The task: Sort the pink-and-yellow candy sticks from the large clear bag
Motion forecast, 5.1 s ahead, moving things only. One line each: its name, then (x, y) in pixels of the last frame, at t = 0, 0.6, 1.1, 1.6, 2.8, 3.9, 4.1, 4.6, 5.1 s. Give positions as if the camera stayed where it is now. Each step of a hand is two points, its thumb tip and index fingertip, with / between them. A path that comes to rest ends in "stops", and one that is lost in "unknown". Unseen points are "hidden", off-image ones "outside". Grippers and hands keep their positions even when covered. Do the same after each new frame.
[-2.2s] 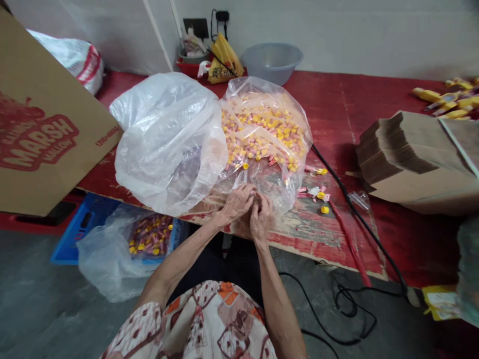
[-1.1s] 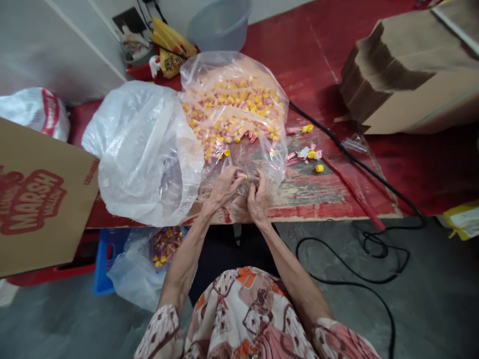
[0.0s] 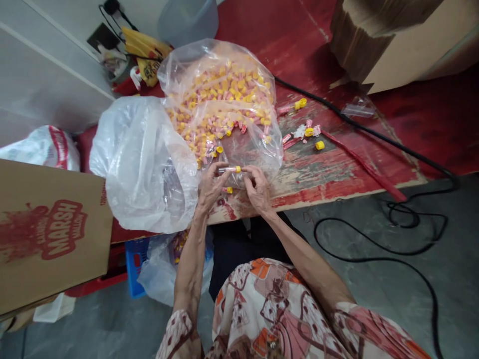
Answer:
pink candy stick with yellow cap: (232, 170) (240, 171) (232, 154) (235, 168) (231, 169) hidden hidden hidden hidden
pink candy stick with yellow cap: (228, 189) (225, 211) (225, 211) (223, 205) (226, 177) stops
left hand: (228, 169)/(227, 165) (240, 173)/(240, 169) (225, 154)/(227, 153) (235, 166)/(234, 167) (233, 174)/(235, 172) (230, 187)/(233, 181) (234, 195)/(238, 189) (189, 251)/(191, 244) (228, 200)/(233, 196)
right hand: (246, 177)/(239, 169) (250, 177)/(243, 170) (227, 208)/(227, 207) (224, 204)/(229, 204) (252, 178)/(248, 172) (244, 180)/(246, 181) (243, 181)/(246, 181) (242, 183)/(247, 180) (241, 186)/(243, 183)

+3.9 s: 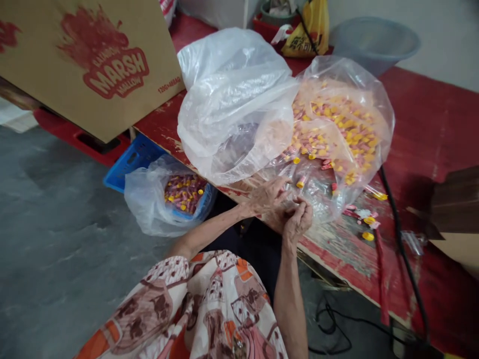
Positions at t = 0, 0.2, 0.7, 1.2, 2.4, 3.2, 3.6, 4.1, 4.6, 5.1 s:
left hand: (283, 192)/(291, 192) (275, 199)/(284, 199) (196, 198)/(201, 194) (264, 197)/(269, 198) (288, 186)/(294, 184) (289, 190)/(296, 184) (295, 192)/(297, 191) (291, 194)/(291, 194) (288, 196)/(288, 195) (287, 195)/(287, 194)
right hand: (307, 202)/(295, 200) (306, 202)/(296, 201) (297, 200)/(295, 199) (294, 201)/(289, 199) (290, 203)/(283, 197) (293, 203)/(286, 197) (294, 202)/(288, 197) (297, 203)/(295, 196) stops

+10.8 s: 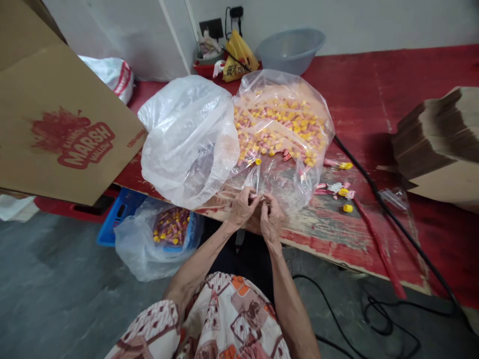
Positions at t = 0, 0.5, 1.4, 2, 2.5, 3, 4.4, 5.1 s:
left hand: (259, 195)/(255, 195) (258, 195)/(254, 194) (258, 195)/(254, 195) (256, 193)/(254, 193) (258, 196)/(256, 194) (262, 194)/(257, 194) (256, 202)/(261, 202) (257, 204)/(267, 199)

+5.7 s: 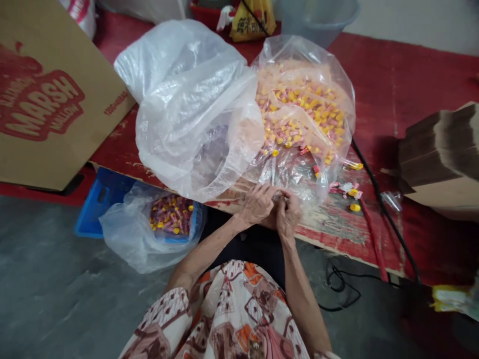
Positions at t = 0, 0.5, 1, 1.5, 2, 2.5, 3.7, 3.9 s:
pink candy stick with yellow cap: (275, 153) (275, 153) (281, 161) (280, 187) (290, 184) (274, 182) (273, 184) (270, 186)
pink candy stick with yellow cap: hidden hidden hidden hidden hidden (241, 184) (250, 194) (250, 192)
left hand: (267, 198)/(279, 191) (260, 200)/(268, 196) (255, 196)/(263, 194) (238, 186)/(243, 184) (222, 167)/(224, 166) (245, 164)/(238, 163) (268, 181)/(260, 178) (270, 181)/(262, 178)
right hand: (283, 196)/(279, 191) (285, 183)/(282, 179) (284, 164)/(281, 164) (287, 188)/(281, 186) (295, 189)/(288, 185) (281, 186)/(274, 186) (276, 186)/(268, 185) (274, 187)/(266, 186)

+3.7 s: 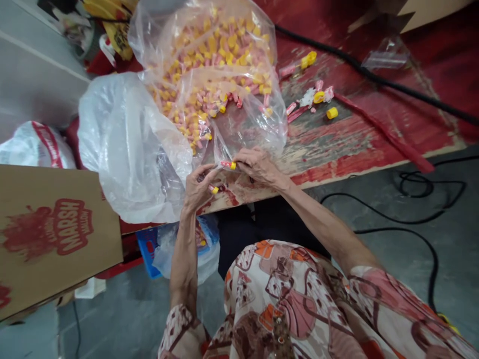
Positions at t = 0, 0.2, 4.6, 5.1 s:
left hand: (217, 168)/(216, 167) (218, 167)/(217, 166) (232, 136)/(232, 140) (236, 139)/(233, 143)

